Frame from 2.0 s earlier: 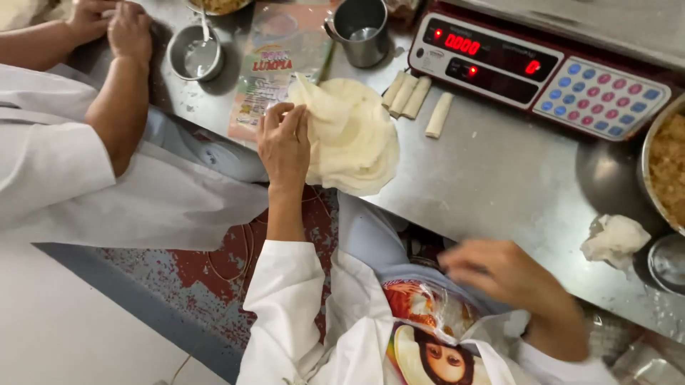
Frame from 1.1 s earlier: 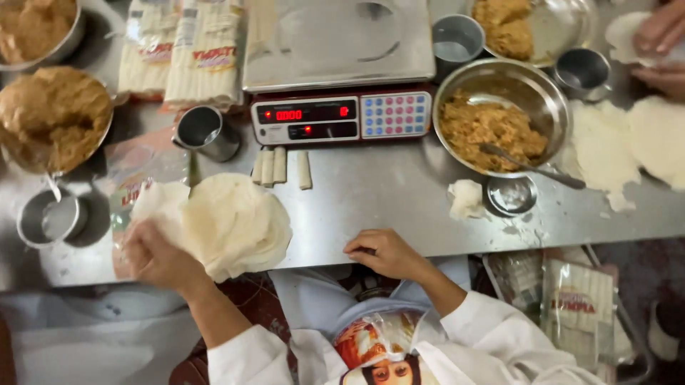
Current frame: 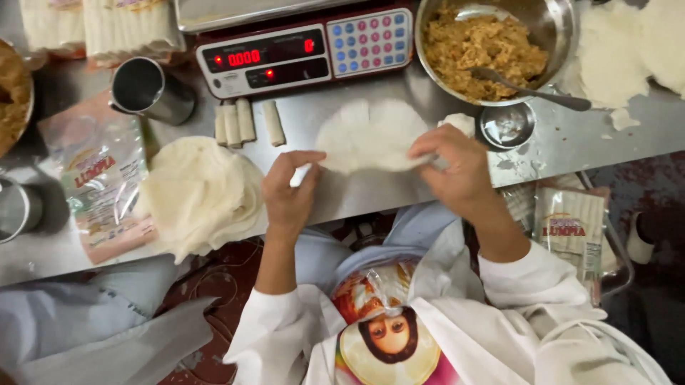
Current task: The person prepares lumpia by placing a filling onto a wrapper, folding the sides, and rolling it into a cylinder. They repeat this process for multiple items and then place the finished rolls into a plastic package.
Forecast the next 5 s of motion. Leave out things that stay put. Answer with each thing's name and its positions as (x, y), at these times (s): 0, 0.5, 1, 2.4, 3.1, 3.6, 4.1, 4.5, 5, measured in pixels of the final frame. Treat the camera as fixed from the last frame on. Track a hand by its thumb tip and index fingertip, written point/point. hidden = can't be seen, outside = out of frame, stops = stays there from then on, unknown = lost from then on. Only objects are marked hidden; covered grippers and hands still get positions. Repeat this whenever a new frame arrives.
lumpia wrapper: (371, 137) (376, 156) (362, 154) (375, 158) (370, 161) (377, 162) (379, 164) (374, 172) (371, 165)
metal fork: (529, 91) (529, 91) (529, 91) (403, 174) (519, 91) stops
left hand: (321, 162)/(317, 162) (344, 187)/(346, 182) (402, 228)/(407, 180) (381, 183)/(361, 148) (371, 186)/(368, 180) (363, 189)/(356, 163) (355, 188)/(330, 156) (362, 193)/(356, 170) (410, 206)/(386, 170)
right hand: (412, 157)/(410, 156) (460, 155)/(455, 148) (384, 156)/(378, 131) (434, 175)/(412, 175) (406, 173)/(405, 160) (406, 180)/(411, 159) (409, 179)/(419, 152) (390, 193)/(403, 158) (484, 141)/(486, 115)

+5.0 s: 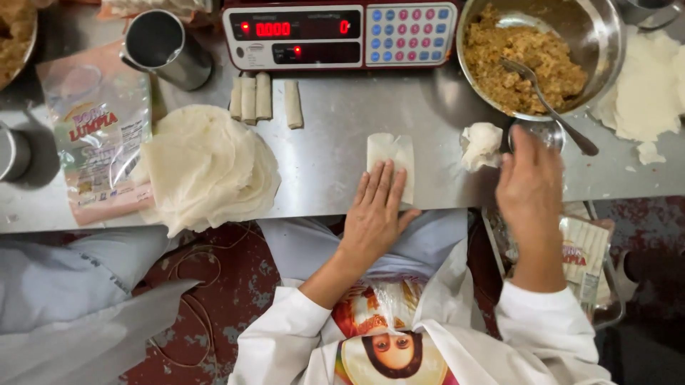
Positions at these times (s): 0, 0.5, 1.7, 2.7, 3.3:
lumpia wrapper: (390, 163) (390, 169) (393, 154) (394, 148) (310, 111)
left hand: (423, 211)/(404, 170) (388, 206)/(383, 191) (396, 178)/(394, 172) (381, 153)/(382, 142) (294, 135)/(288, 123)
right hand: (510, 154)/(516, 128) (401, 196)/(403, 183) (401, 168)/(408, 167) (408, 146)/(404, 143) (397, 157)/(400, 143)

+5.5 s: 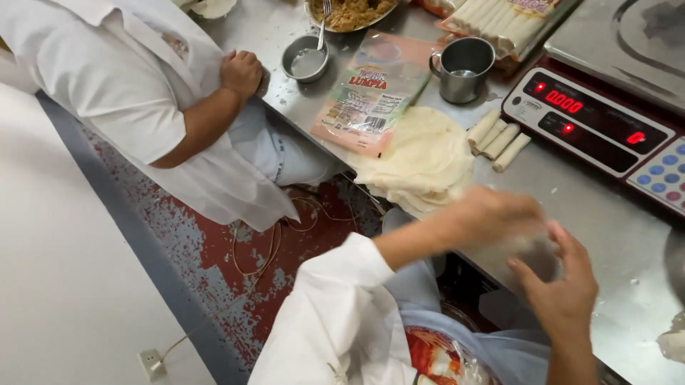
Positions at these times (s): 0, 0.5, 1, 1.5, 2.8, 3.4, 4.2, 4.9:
lumpia wrapper: (524, 237) (612, 262) (526, 272) (618, 268) (600, 275) (600, 275) (611, 275) (608, 268)
left hand: (523, 214)/(531, 210) (480, 143)/(478, 144) (571, 273)/(562, 249) (561, 260)/(569, 261) (542, 353)/(630, 339) (543, 349)/(624, 333) (574, 289)/(578, 280) (595, 304)/(597, 294)
right hand: (528, 257)/(557, 230) (629, 247)/(643, 232) (534, 275)/(556, 238) (652, 322)/(646, 314) outside outside outside (599, 311)/(607, 309)

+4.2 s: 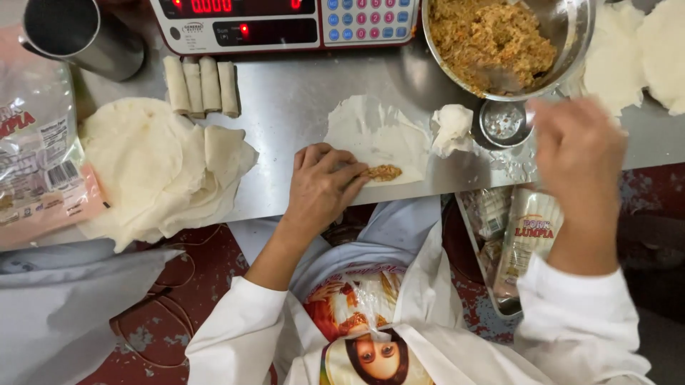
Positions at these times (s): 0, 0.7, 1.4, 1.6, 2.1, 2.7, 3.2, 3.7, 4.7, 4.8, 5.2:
lumpia wrapper: (380, 141) (375, 138) (376, 141) (379, 143) (373, 144) (374, 142) (373, 131) (373, 122) (377, 147) (380, 145) (374, 142)
metal fork: (516, 89) (535, 96) stops
left hand: (368, 176)/(365, 166) (387, 175)/(383, 166) (340, 196)/(336, 174) (331, 176)/(322, 168) (367, 176)/(355, 156) (376, 177)/(376, 157) (374, 155)/(372, 149) (373, 158)/(374, 136) (360, 154)/(368, 148) (359, 146)/(368, 137) (371, 149)/(368, 126)
right hand: (534, 113)/(530, 124) (396, 174)/(398, 169) (429, 180)/(406, 172) (417, 171)/(430, 164) (391, 177)/(408, 150) (378, 182)/(381, 176) (375, 163)/(383, 151) (377, 136)/(379, 134) (388, 149)/(385, 144) (389, 136)/(386, 135) (382, 139)/(379, 124)

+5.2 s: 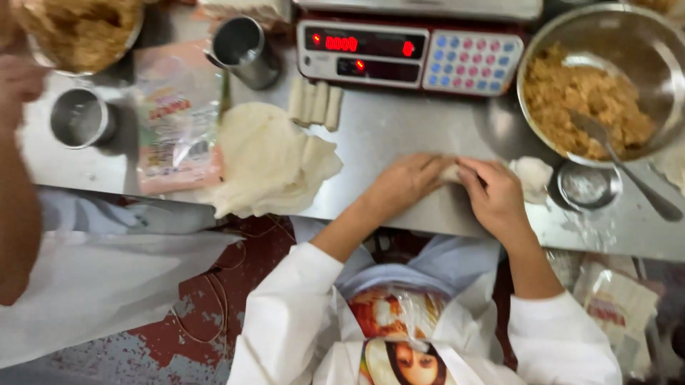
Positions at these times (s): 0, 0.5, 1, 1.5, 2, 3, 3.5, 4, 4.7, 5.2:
lumpia wrapper: (451, 172) (294, 89) (301, 91) (314, 98) stops
lumpia wrapper: hidden hidden hidden (254, 144) (240, 138) (446, 170) (431, 183) (414, 181) (455, 141) (439, 178)
left hand: (446, 177)/(449, 157) (308, 99)/(300, 102) (302, 100)/(292, 95) (282, 167)/(265, 157) (211, 130)/(206, 128) (403, 198)/(406, 198) (436, 244)/(443, 199) (393, 166)/(382, 137) (401, 150)/(404, 141) (442, 230)/(443, 215)
right hand: (460, 171)/(459, 157) (445, 185)/(451, 171) (441, 183)/(445, 174) (441, 186)/(442, 182) (437, 185)/(438, 182) (478, 204)/(470, 203) (453, 227)/(450, 218) (478, 185)/(495, 175) (509, 161)/(499, 158) (558, 208)/(561, 193)

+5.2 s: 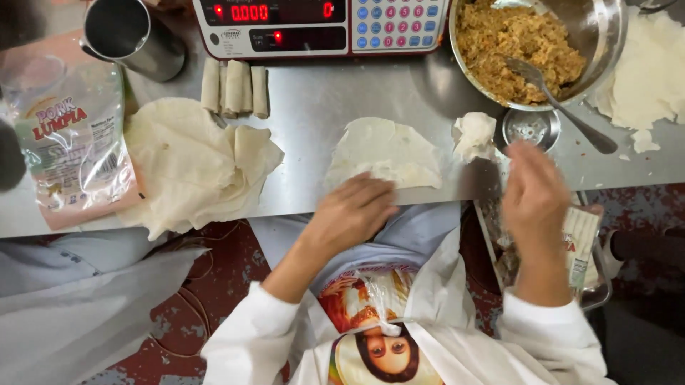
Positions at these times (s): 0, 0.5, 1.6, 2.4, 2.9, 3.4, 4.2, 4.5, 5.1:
lumpia wrapper: (385, 155) (362, 151) (387, 155) (393, 153) (384, 150) (386, 156) (386, 158) (388, 175) (383, 166)
metal fork: (560, 106) (560, 106) (524, 94) (556, 71) (566, 99) stops
left hand: (397, 209)/(396, 193) (405, 237)/(417, 184) (407, 218)/(423, 173) (376, 184)/(376, 160) (391, 184)/(386, 168) (349, 178)/(338, 161) (353, 181)/(327, 151) (345, 196)/(321, 163) (392, 204)/(395, 180)
right hand: (504, 164)/(505, 149) (380, 158)/(375, 127) (541, 117)/(528, 106) (581, 94)/(566, 93) (395, 185)/(400, 167) (422, 179)/(433, 166) (429, 170)/(435, 173) (428, 193)/(456, 164) (394, 195)/(393, 179)

